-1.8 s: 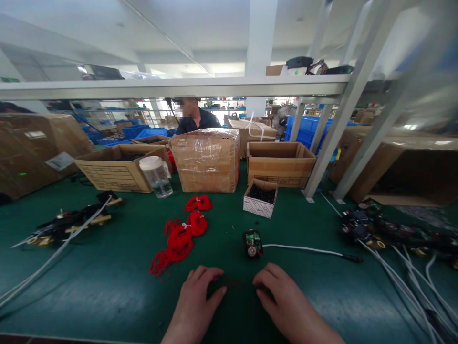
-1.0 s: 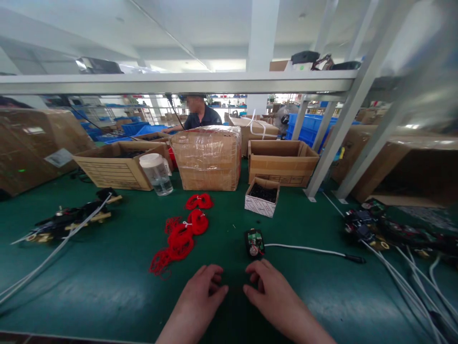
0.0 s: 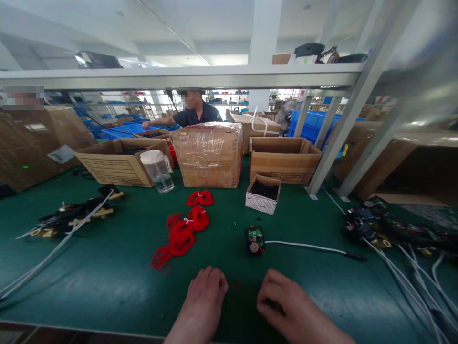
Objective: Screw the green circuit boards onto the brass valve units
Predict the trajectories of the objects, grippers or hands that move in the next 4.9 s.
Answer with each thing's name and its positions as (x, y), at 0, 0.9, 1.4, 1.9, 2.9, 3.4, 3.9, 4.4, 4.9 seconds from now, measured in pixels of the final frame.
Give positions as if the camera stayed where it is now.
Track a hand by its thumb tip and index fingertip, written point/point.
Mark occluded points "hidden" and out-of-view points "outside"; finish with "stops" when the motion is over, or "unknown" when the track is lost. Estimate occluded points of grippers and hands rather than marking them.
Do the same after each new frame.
thin red ring: hidden (248, 263) (255, 266) (255, 264) (262, 250) (264, 241) (264, 229) (262, 241) (261, 237)
left hand: (220, 283)/(224, 291) (241, 273)/(251, 267) (245, 277)/(255, 269) (255, 266)/(251, 271) (250, 232)/(260, 247) (267, 242)/(263, 249) (261, 221)/(256, 224) (260, 241)/(255, 244) (261, 239)/(256, 244)
right hand: (264, 308)/(261, 315) (250, 277)/(247, 278) (264, 274)/(259, 275) (260, 267)/(257, 270) (270, 256)/(270, 254) (267, 245)/(264, 244) (268, 227)/(261, 232) (265, 243)/(267, 242) (262, 235)/(262, 237)

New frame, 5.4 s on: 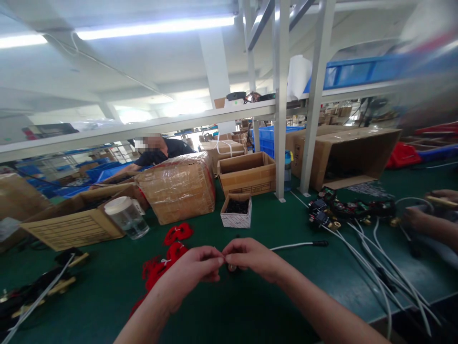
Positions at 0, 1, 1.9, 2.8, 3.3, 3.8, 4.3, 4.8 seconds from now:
thin red ring: (224, 258) (226, 251) (227, 243) (236, 276) (233, 260) (231, 253) (231, 250) (230, 249)
left hand: (228, 260)/(227, 265) (215, 229)/(225, 243) (216, 231)/(225, 243) (232, 276)/(231, 283) (228, 263)/(228, 265) (225, 256)/(226, 258) (225, 254)/(227, 254) (222, 252)/(224, 251)
right hand: (226, 262)/(222, 260) (229, 244)/(228, 256) (230, 240)/(231, 239) (242, 285)/(243, 282) (241, 259)/(240, 259) (239, 253)/(237, 253) (238, 249)/(238, 249) (238, 247)/(236, 248)

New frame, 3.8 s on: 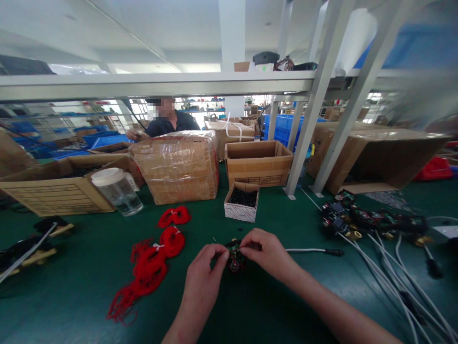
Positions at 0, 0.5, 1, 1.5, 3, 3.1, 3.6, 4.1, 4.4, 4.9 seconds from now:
left hand: (228, 254)/(228, 257) (228, 251)/(230, 252) (224, 248)/(226, 247) stops
right hand: (243, 252)/(242, 252) (243, 247)/(243, 247) (243, 245)/(242, 246) stops

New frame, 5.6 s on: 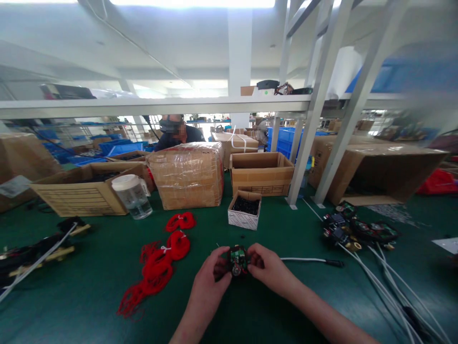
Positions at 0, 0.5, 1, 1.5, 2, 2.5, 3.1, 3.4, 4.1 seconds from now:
small black plastic part: hidden hidden hidden hidden (242, 196) (251, 259) (248, 263) (247, 265) (241, 263)
left hand: (229, 275)/(229, 251) (233, 276)/(228, 250) (233, 277)/(229, 250) (230, 287)/(227, 249) (230, 289)/(229, 249) (231, 285)/(229, 249) (230, 285)/(229, 249) (230, 285)/(229, 250) (234, 274)/(237, 247)
right hand: (251, 270)/(246, 261) (248, 277)/(247, 265) (249, 277)/(247, 269) (243, 205)/(243, 205) (241, 196)/(243, 198) (252, 258)/(248, 253) (247, 269)/(249, 261) (251, 272)/(246, 265) (245, 264)/(246, 266)

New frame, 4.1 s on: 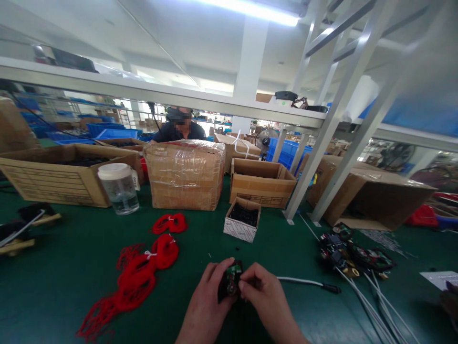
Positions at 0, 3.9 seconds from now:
left hand: (227, 294)/(233, 262) outside

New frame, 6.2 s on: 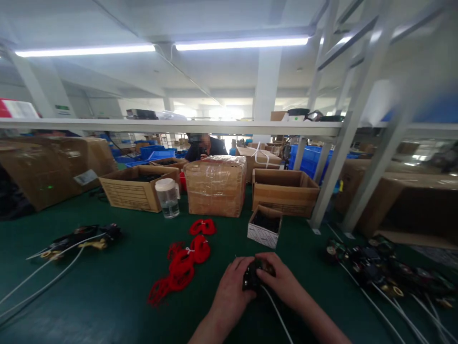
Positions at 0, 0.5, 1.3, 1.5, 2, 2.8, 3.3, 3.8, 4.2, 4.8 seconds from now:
black valve unit with green circuit board and grey cable: (255, 274) (248, 267) (247, 280) (247, 280) (247, 280) (247, 280) (247, 280) (247, 283) (248, 280) (249, 278)
thin red ring: hidden hidden hidden (180, 259) (181, 260) (235, 268) (255, 293) (246, 302) (243, 304) (249, 305)
left hand: (249, 295)/(254, 260) (244, 279)/(249, 248) (196, 269)/(199, 260) (177, 259)/(183, 256) (178, 259)/(182, 260) (234, 266)/(231, 269) (248, 290)/(247, 293) (240, 308)/(244, 310) (234, 310)/(241, 318) (239, 305)/(246, 308)
right hand: (260, 268)/(257, 259) (302, 307)/(298, 311) (320, 296)/(292, 268) (309, 292)/(289, 267) (304, 289)/(293, 271) (251, 285)/(247, 268) (266, 295)/(264, 295) (262, 298)/(247, 263) (256, 294)/(243, 266) (260, 322)/(253, 305)

